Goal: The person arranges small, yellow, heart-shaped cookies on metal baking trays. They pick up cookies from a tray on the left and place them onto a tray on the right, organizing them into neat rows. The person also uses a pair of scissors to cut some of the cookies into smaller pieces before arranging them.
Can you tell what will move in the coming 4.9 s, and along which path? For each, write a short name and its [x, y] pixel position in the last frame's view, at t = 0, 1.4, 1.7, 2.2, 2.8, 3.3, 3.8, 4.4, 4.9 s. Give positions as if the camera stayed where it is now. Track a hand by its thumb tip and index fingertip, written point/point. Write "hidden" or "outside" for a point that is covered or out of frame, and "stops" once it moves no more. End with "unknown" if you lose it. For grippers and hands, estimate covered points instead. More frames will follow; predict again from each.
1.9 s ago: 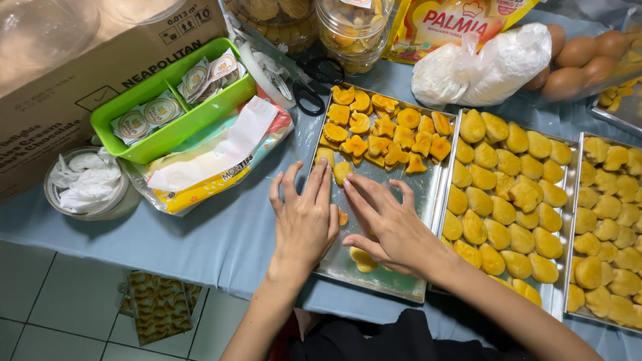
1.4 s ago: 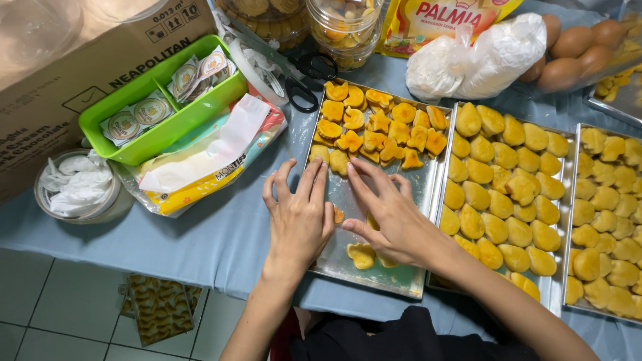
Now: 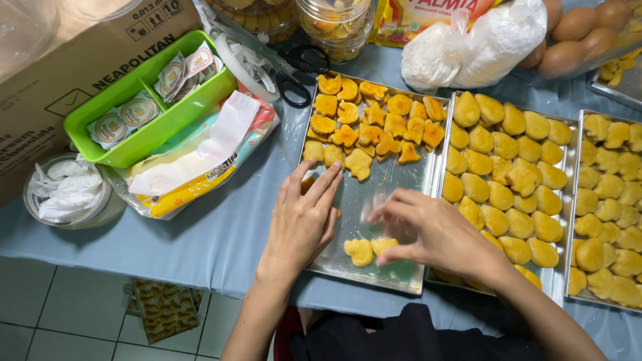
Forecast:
yellow bow-shaped cookie: [384, 247] [385, 226] [407, 184] [400, 172] stops
orange diamond-shaped cookie: [335, 213] [335, 213] [335, 213] [335, 213] [335, 213] [335, 213] [330, 203] [396, 191] [413, 150]
small yellow scalloped cookie: hidden hidden hidden hidden [355, 238] [414, 199] [422, 185] [425, 173] [429, 172]
left hand: [329, 203]/[339, 174] [332, 205]/[339, 173] [327, 203]/[340, 175] [313, 198]/[325, 173] [339, 239]/[342, 221] [308, 226]/[313, 216] [334, 223]/[326, 222] [388, 202]/[385, 200] [402, 163]/[402, 157]
right hand: [376, 262]/[375, 225] [389, 247]/[375, 226] [404, 201]/[405, 186] [403, 183]/[401, 170] [358, 248]/[353, 227] [415, 211]/[413, 197] [408, 202]/[425, 178] [412, 190]/[426, 170] [420, 184]/[429, 172]

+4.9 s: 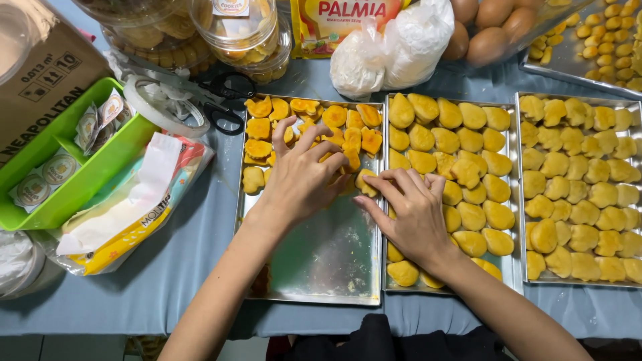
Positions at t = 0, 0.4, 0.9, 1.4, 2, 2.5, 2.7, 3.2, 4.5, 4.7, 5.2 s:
yellow teardrop cookie: [244, 253] [246, 253] [248, 254] [250, 212] stops
yellow lobed cookie with browned underside: [261, 281] [261, 281] hidden hidden [268, 271] [291, 235] [294, 230] [282, 209] [276, 211] stops
left hand: [345, 174]/[343, 168] [351, 175]/[346, 164] [270, 275]/[253, 262] [296, 243]/[260, 216] [281, 288]/[259, 255] [311, 263]/[288, 232] [280, 258]/[292, 239] [309, 237]/[277, 208] [232, 236]/[225, 221] stops
right hand: [359, 195]/[367, 181] [359, 197]/[365, 180] [360, 202]/[365, 178] [360, 203]/[365, 179] [361, 203]/[366, 179] [364, 203]/[366, 179] [363, 203]/[365, 179] [364, 206]/[368, 177] [510, 281]/[512, 294] [518, 284]/[520, 299] [516, 284]/[503, 258]

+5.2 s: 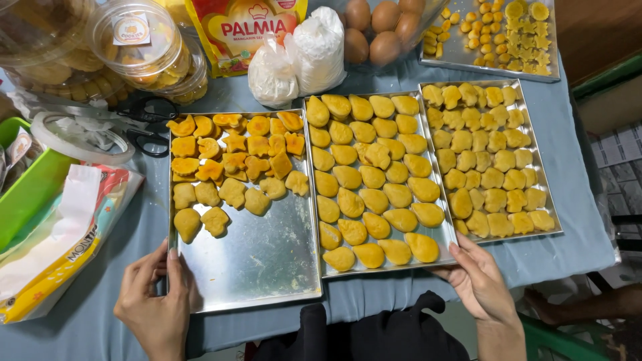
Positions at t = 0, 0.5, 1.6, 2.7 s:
metal tray partly filled with orange and yellow cookies: [242, 207] [242, 207] [243, 205] [371, 187]
metal tray of teardrop cookies: [375, 182] [394, 181] [540, 81] [531, 89]
left hand: [170, 252]/[162, 240] [167, 249]/[159, 238] [163, 250]/[157, 249] [299, 228]/[300, 230]
right hand: [451, 249]/[439, 229] [474, 257]/[459, 233] [587, 157]/[573, 141] [570, 168]/[559, 192]

